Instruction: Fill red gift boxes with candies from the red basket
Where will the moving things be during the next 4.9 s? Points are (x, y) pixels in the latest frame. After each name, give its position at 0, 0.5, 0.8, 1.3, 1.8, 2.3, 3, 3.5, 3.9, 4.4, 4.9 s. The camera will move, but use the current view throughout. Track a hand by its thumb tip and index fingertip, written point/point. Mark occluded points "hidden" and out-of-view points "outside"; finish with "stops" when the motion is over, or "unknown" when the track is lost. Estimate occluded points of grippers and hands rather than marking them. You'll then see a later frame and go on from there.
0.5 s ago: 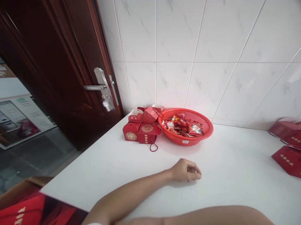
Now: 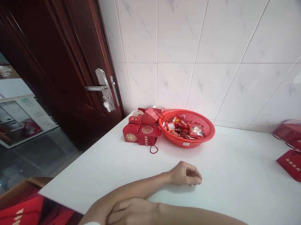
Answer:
red gift box with white lining: (149, 134) (149, 134) (149, 134) (148, 136) (165, 151) (179, 163) (179, 171) (180, 170) (186, 169) (188, 166) (189, 163)
left hand: (202, 185)/(202, 183) (172, 140)/(174, 140) (156, 137)/(157, 132) (153, 129)/(154, 130) (159, 135)/(160, 136) (175, 140)/(174, 141) (177, 159)/(180, 151) (179, 165)/(175, 160) (168, 155)/(176, 154) (169, 158)/(179, 154) (181, 167)/(179, 149)
right hand: outside outside outside outside (135, 193)/(134, 191) (185, 155)/(178, 164) (188, 168)/(174, 156) (189, 171)/(181, 158) (196, 165)/(184, 139) (203, 167)/(189, 155) (199, 171)/(189, 148)

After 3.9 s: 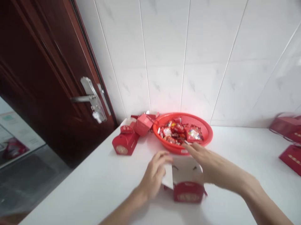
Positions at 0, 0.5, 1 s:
red gift box with white lining: (186, 181) (188, 177) (190, 172)
left hand: (165, 165)/(174, 163) (167, 168)/(178, 163) (181, 178)/(177, 156)
right hand: (197, 173)/(181, 145) (205, 175)/(188, 163) (201, 181)/(187, 154)

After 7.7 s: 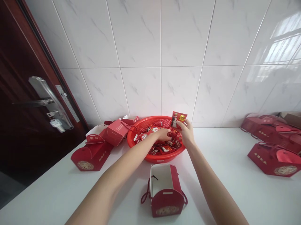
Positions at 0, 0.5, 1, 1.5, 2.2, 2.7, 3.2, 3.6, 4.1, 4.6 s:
handful of small red wrapped candies: hidden (169, 129) (163, 122) (167, 123) (170, 122) (177, 126) (177, 127) (177, 126) (178, 126) (173, 123)
left hand: (170, 140)/(171, 137) (167, 129)/(167, 130) (164, 117)/(165, 121) unknown
right hand: (177, 120)/(179, 121) (178, 121)/(179, 121) (177, 121)/(178, 122) (170, 124)/(175, 122) (174, 123)/(177, 121) (176, 123)/(179, 122) (176, 124)/(179, 122) (176, 123)/(179, 122) (177, 123)/(180, 122) (174, 124)/(177, 122)

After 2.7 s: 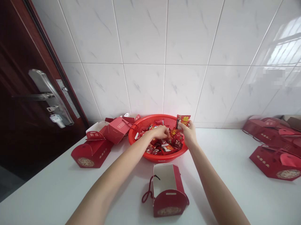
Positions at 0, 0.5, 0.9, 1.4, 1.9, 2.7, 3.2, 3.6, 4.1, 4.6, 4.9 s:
handful of small red wrapped candies: (180, 126) (179, 126) (180, 126) (181, 125) (175, 122) (178, 121) (178, 121) (179, 120) (175, 119) stops
left hand: (165, 136)/(169, 138) (167, 142)/(174, 143) (173, 137)/(172, 137) (172, 122)/(171, 124) (174, 120)/(172, 121) (169, 134)/(173, 136) (165, 138)/(170, 140) (164, 120)/(169, 120) (172, 120)/(169, 116) (171, 123)/(172, 116) (173, 122)/(173, 118)
right hand: (179, 122)/(182, 121) (178, 123)/(182, 122) (179, 123)/(182, 122) (180, 122)/(183, 121) (176, 123)/(179, 122) (176, 122)/(182, 120) (177, 122)/(182, 121) (178, 121)/(182, 120) (176, 121)/(180, 118) (174, 121)/(177, 117) (173, 122)/(176, 118)

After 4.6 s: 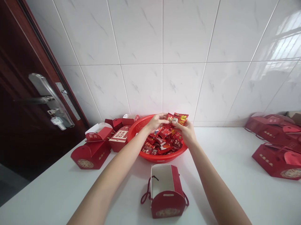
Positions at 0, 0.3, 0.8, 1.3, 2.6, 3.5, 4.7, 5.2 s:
red gift box with white lining: (167, 191) (167, 191) (167, 191) (167, 191) (167, 191) (168, 210) (166, 218) (163, 215)
large red and yellow snack packet: (182, 119) (181, 119) (179, 120) (178, 121) (164, 161) (159, 180) (162, 203) (162, 203)
handful of small red wrapped candies: (173, 119) (172, 119) (172, 120) (170, 121) (151, 206) outside outside outside
left hand: (170, 123)/(171, 116) (171, 122)/(171, 118) (173, 122)/(173, 120) (175, 124)/(174, 122) outside/(168, 210) outside outside outside
right hand: (172, 121)/(175, 117) (172, 122)/(174, 118) (169, 124)/(173, 120) (168, 125)/(172, 120) (160, 161)/(161, 156) (155, 170)/(158, 166) (172, 192)/(159, 195) (172, 187)/(166, 195)

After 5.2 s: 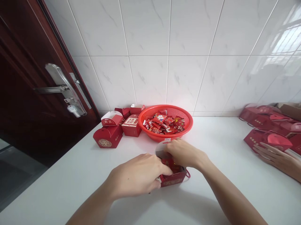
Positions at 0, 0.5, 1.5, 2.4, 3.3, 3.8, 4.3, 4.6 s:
red gift box with white lining: (172, 170) (173, 170) (170, 167) (173, 171) (172, 172) (169, 158) (163, 154) (171, 157)
handful of small red wrapped candies: (159, 180) (160, 163) (161, 133) (170, 147) (170, 171) (170, 149) (161, 146) (175, 144)
right hand: (177, 155)/(173, 161) (180, 161)/(179, 165) (164, 144)/(166, 138) (176, 151)/(179, 149) (177, 172)/(179, 177) (180, 150)/(175, 154) (164, 151)/(160, 151) (180, 146)/(179, 148)

